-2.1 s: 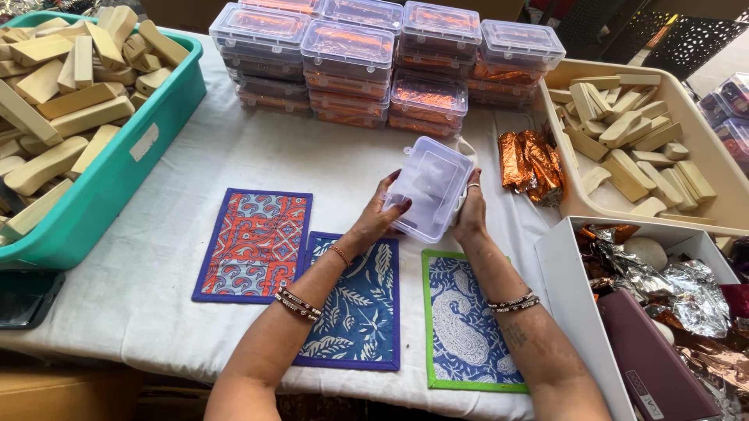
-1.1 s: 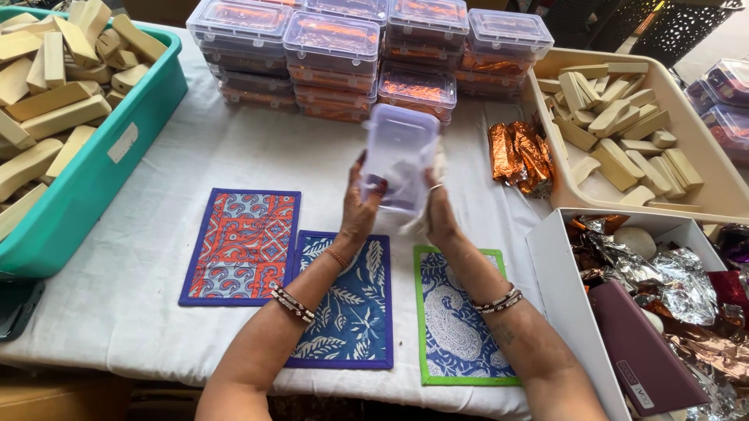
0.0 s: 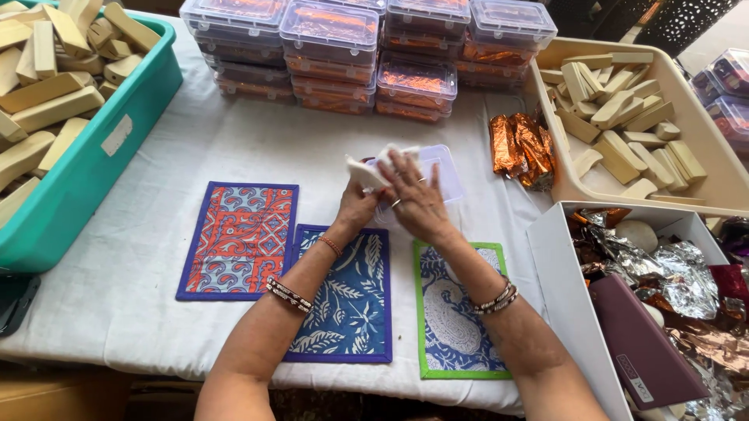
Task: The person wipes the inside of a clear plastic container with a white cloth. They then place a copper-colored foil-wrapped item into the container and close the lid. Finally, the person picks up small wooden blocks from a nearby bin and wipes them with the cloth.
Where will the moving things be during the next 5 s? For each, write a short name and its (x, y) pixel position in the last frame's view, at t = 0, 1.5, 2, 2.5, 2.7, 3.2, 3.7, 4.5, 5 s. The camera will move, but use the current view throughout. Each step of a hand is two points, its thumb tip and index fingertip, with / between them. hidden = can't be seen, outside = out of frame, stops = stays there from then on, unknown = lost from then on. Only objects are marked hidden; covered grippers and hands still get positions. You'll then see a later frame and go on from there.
clear plastic container with hinged lid: (419, 185) (407, 187) (402, 185) (408, 186) (401, 183) (403, 184) (417, 190) (405, 173) (374, 150)
white cloth: (382, 168) (481, 157) (398, 161) (456, 162) (444, 163) (444, 165) (363, 161) (427, 148) (351, 174)
left hand: (388, 187)/(370, 160) (377, 178)/(371, 158) (384, 185)/(366, 165) (367, 176)/(363, 161) (364, 173)/(359, 159) (365, 175)/(361, 162) (382, 187)/(371, 166) (361, 168)/(369, 158) (337, 161)/(335, 150)
right hand: (385, 191)/(380, 162) (486, 154)/(482, 145) (405, 181)/(404, 157) (467, 162)/(453, 152) (453, 164)/(435, 153) (452, 161)/(438, 155) (389, 196)/(373, 173) (439, 177)/(438, 161) (421, 179)/(429, 155)

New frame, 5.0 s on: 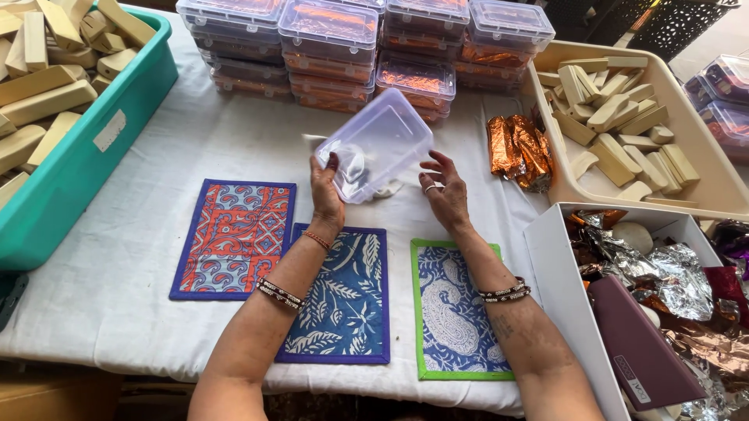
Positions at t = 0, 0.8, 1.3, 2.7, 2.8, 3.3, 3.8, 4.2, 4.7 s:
clear plastic container with hinged lid: (374, 146) (436, 153) (422, 160) (415, 185) (417, 184) (391, 173) (391, 164) (399, 162) (392, 160)
white cloth: (351, 170) (344, 169) (319, 155) stops
left hand: (337, 157)/(335, 146) (372, 189)/(361, 165) (340, 180)/(332, 155) (401, 216)/(374, 144) (402, 218)/(374, 144) (358, 161)/(354, 164) (340, 159)/(334, 155) (375, 182)/(367, 153) (369, 175)/(369, 158)
right hand: (421, 177)/(430, 152) (478, 155)/(475, 153) (472, 158)/(464, 152) (469, 161)/(457, 154) (475, 159)/(462, 150) (432, 176)/(438, 152) (442, 182)/(434, 168) (446, 172)/(443, 166) (457, 163)/(459, 162)

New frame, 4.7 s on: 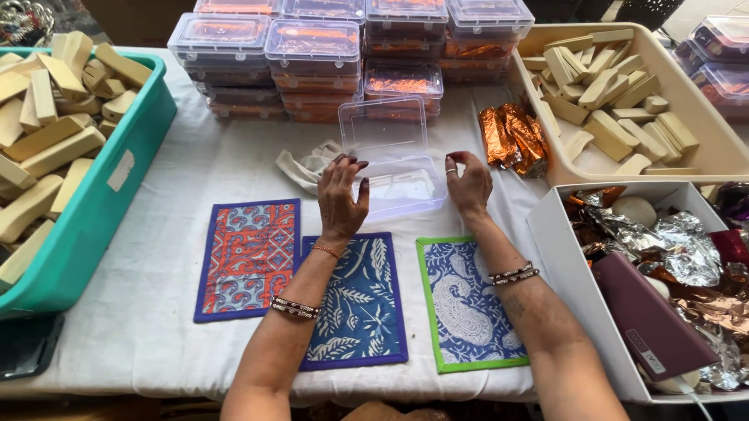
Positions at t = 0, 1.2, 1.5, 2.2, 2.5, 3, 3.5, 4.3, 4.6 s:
copper foil-wrapped roll: (494, 136) (483, 135) (488, 136) (486, 138) (459, 120) (388, 181) stops
left hand: (365, 181)/(363, 165) (367, 185)/(369, 170) (367, 184)/(368, 169) (367, 186)/(368, 171) (365, 182)/(364, 166) (378, 192)/(358, 155) (366, 176)/(366, 170) (382, 192)/(369, 167) (384, 199)/(369, 171)
right hand: (450, 159)/(452, 158) (495, 141)/(501, 134) (499, 143)/(505, 142) (481, 149)/(503, 143) (480, 127)/(476, 125) (413, 164)/(408, 169) (405, 195)/(394, 160) (407, 179)/(400, 158) (409, 179)/(402, 159)

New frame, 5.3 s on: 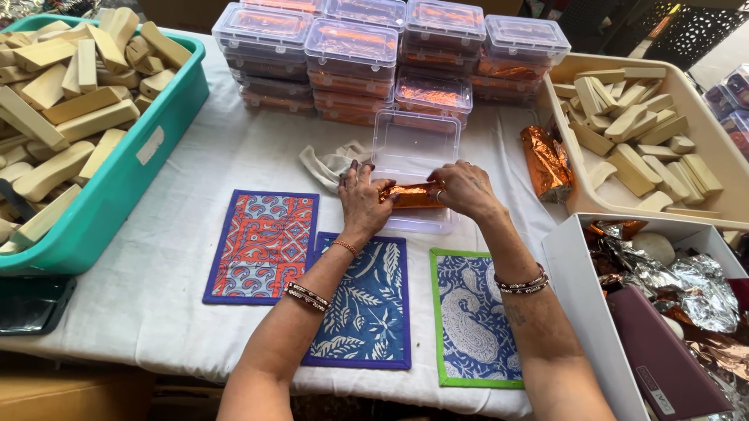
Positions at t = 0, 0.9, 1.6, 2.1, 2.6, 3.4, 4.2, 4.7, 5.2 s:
loosely wrapped copper foil roll: (545, 163) (545, 163) (537, 152) (530, 151) (499, 155) (510, 158) (518, 163) (478, 139) (409, 194)
left hand: (397, 196)/(392, 184) (404, 194)/(398, 176) (398, 190)/(394, 174) (396, 189)/(393, 175) (395, 189)/(391, 177) (392, 183)/(385, 159) (392, 183)/(379, 154) (391, 183)/(371, 151) (393, 200)/(377, 149)
right hand: (431, 194)/(430, 181) (463, 153)/(467, 155) (531, 178)/(548, 161) (523, 176)/(539, 163) (503, 167)/(512, 160) (509, 175)/(525, 163) (510, 175)/(536, 171) (506, 156)/(495, 149) (445, 182)/(433, 180)

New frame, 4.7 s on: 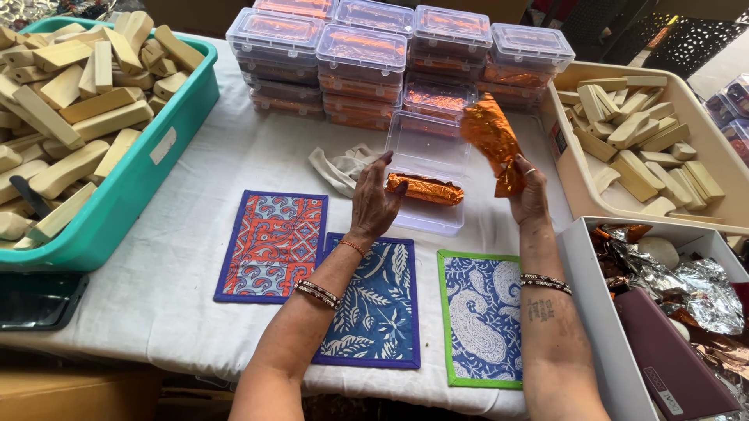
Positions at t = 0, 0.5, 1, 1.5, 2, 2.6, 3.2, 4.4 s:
loosely wrapped copper foil roll: (494, 141) (428, 193) (438, 204) (422, 191) (426, 188) (425, 196) (423, 197) (422, 208)
left hand: (409, 183)/(389, 151) (410, 200)/(395, 149) (419, 211)/(425, 181) (408, 186)/(411, 176) (406, 181)/(406, 176) (412, 194)/(399, 191) (412, 203)/(397, 195) (411, 196)/(393, 196)
right hand: (521, 158)/(509, 152) (461, 184)/(448, 181) (464, 196)/(454, 193) (451, 201)/(444, 179) (450, 205)/(446, 178) (449, 198)/(450, 195) (443, 197)/(448, 198) (440, 201)/(449, 199)

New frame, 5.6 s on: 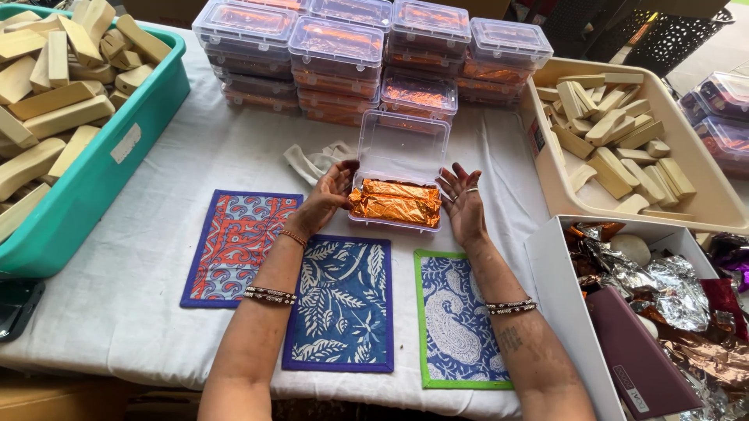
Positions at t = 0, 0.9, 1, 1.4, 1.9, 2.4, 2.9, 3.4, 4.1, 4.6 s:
clear plastic container with hinged lid: (399, 177) (393, 201) (393, 203) (404, 205) (399, 205) (408, 191) (412, 195) stops
white cloth: (320, 163) (320, 163) (320, 163) (320, 163) (320, 163) (321, 168) (418, 197) (455, 181) (450, 163) (386, 180)
copper foil-wrapped roll: (399, 192) (395, 193) (394, 193) (404, 193) (399, 192) (410, 182) (413, 184) stops
loosely wrapped copper foil roll: (396, 209) (391, 211) (391, 212) (403, 212) (398, 216) (406, 203) (409, 202) (411, 202) (415, 204) (427, 203)
left hand: (349, 203)/(356, 162) (358, 189)/(354, 160) (359, 197)/(355, 163) (378, 194)/(370, 162) (370, 180)/(363, 167) (328, 180)/(321, 163) (402, 203)/(409, 196) (389, 193)/(367, 171) (406, 206)/(377, 158) (372, 180)/(374, 164)
right hand: (481, 175)/(455, 166) (423, 196)/(430, 175) (422, 195)/(437, 177) (438, 187)/(443, 182) (437, 181)/(436, 168) (447, 181)/(449, 172) (407, 201)/(418, 181) (443, 182)/(450, 172) (432, 179)/(441, 153) (378, 209)/(382, 178)

